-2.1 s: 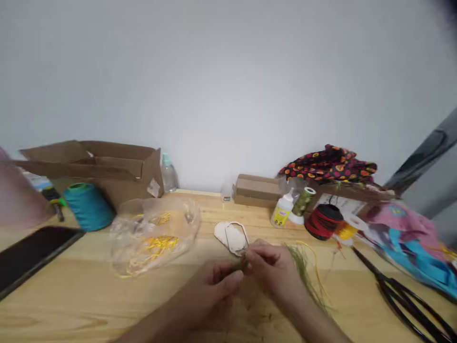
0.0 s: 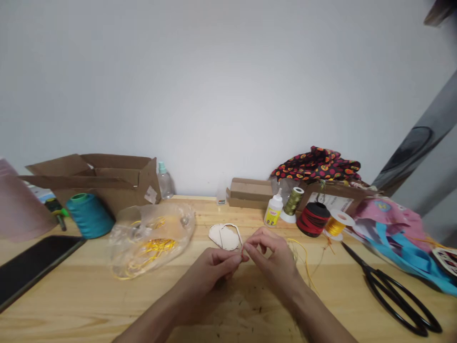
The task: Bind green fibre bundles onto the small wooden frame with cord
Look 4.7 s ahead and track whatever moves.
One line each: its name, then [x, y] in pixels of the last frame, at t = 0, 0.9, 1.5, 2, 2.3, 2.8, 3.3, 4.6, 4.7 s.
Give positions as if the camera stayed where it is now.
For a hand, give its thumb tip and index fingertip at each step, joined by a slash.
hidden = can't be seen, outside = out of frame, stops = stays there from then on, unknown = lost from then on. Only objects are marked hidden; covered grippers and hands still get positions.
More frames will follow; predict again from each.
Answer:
green fibre bundle with orange-brown cord: [241, 254] [229, 257] [230, 260] [231, 260] [232, 261] [233, 262] [235, 265] [233, 260] [233, 257]
left hand: [241, 254]/[234, 281] [231, 241]/[242, 244] [234, 245]/[245, 247] [233, 244]/[241, 242] [234, 246]/[243, 244] [236, 247]/[247, 242] [240, 249]/[249, 243] [234, 245]/[237, 258] [232, 244]/[234, 258]
right hand: [248, 244]/[244, 250] [236, 260]/[227, 260] [241, 251]/[235, 252] [239, 254]/[232, 257] [240, 250]/[233, 254] [240, 249]/[238, 257] [242, 254]/[244, 261] [242, 256]/[241, 262] [236, 259]/[235, 266]

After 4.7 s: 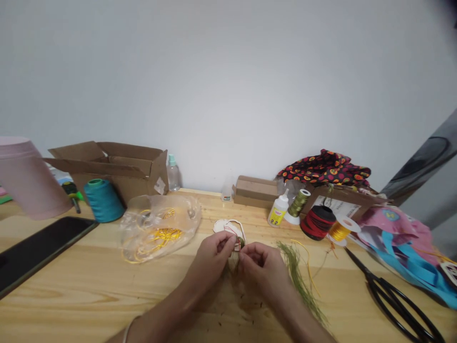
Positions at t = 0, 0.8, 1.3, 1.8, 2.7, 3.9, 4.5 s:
green fibre bundle with orange-brown cord: [238, 252] [250, 267] [248, 265] [238, 255] hidden [235, 268] [231, 261]
left hand: [238, 238]/[239, 252] [239, 263]/[258, 253] [244, 247]/[250, 254] [241, 242]/[247, 253] [251, 256]/[251, 270] [250, 251]/[254, 263] [243, 239]/[245, 252]
right hand: [240, 254]/[239, 260] [276, 240]/[271, 236] [267, 238]/[262, 239] [262, 236]/[260, 237] [244, 254]/[236, 252] [244, 251]/[242, 250] [245, 251]/[240, 252]

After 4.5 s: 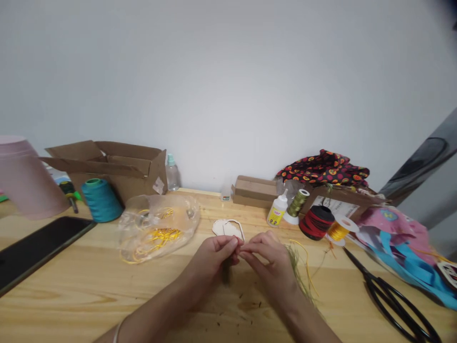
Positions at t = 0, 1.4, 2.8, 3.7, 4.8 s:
green fibre bundle with orange-brown cord: [230, 261] [227, 269] [237, 253] stops
left hand: [242, 240]/[244, 252] [243, 249]/[245, 265] [244, 249]/[241, 264] [240, 244]/[248, 255] [242, 249]/[244, 263]
right hand: [244, 252]/[239, 252] [246, 250]/[240, 249] [243, 254]/[239, 258] [255, 244]/[251, 245] [255, 237]/[254, 239]

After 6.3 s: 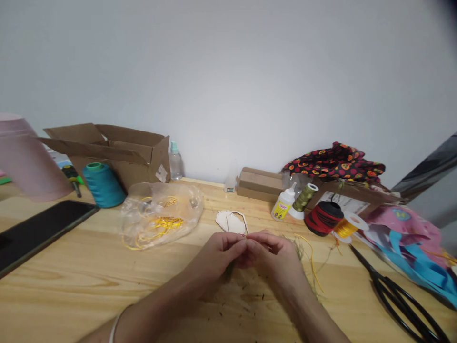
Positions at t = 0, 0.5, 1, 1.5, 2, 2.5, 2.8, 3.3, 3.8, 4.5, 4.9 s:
green fibre bundle with orange-brown cord: [233, 262] [242, 246] [243, 242] [245, 241] [243, 240] [243, 237] [241, 238] [240, 237] [243, 242] stops
left hand: [252, 241]/[258, 257] [251, 241]/[250, 261] [254, 245]/[264, 253] [251, 240]/[248, 258] [245, 234]/[242, 252] [245, 231]/[241, 252] [244, 232]/[242, 251] [243, 231]/[244, 246] [245, 240]/[246, 253] [248, 249]/[249, 265] [252, 245]/[249, 263]
right hand: [248, 241]/[245, 238] [249, 240]/[245, 241] [251, 239]/[247, 243] [253, 239]/[245, 227] [249, 240]/[242, 239] [249, 241]/[243, 238] [248, 243]/[241, 243] [248, 245]/[242, 246] [251, 240]/[245, 243] [251, 244]/[249, 253] [251, 243]/[247, 248]

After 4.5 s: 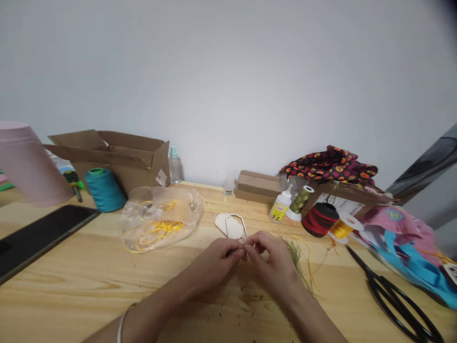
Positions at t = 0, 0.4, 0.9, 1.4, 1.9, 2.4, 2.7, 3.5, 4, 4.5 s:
left hand: [246, 250]/[247, 266] [250, 246]/[246, 264] [251, 247]/[250, 265] [244, 253]/[248, 269] [242, 244]/[243, 261] [242, 239]/[241, 257] [243, 246]/[242, 262] [246, 241]/[248, 259] stops
right hand: [248, 246]/[246, 255] [249, 244]/[244, 250] [250, 241]/[246, 246] [252, 244]/[246, 246] [252, 242]/[246, 245] [247, 245]/[244, 252] [248, 244]/[242, 240] [248, 242]/[245, 250] [252, 238]/[248, 235] [251, 239]/[245, 241]

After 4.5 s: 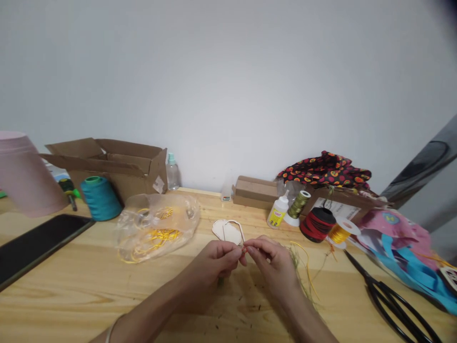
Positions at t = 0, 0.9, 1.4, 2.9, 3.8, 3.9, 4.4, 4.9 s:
left hand: [244, 249]/[244, 268] [240, 241]/[236, 260] [239, 242]/[239, 261] [245, 263]/[244, 282] [245, 259]/[245, 278] [245, 258]/[246, 277] [242, 255]/[242, 272] [242, 245]/[238, 265]
right hand: [249, 247]/[242, 249] [245, 255]/[238, 259] [249, 251]/[244, 259] [247, 254]/[245, 265] [250, 253]/[243, 260] [249, 252]/[244, 261] [251, 253]/[244, 256] [246, 257]/[237, 261]

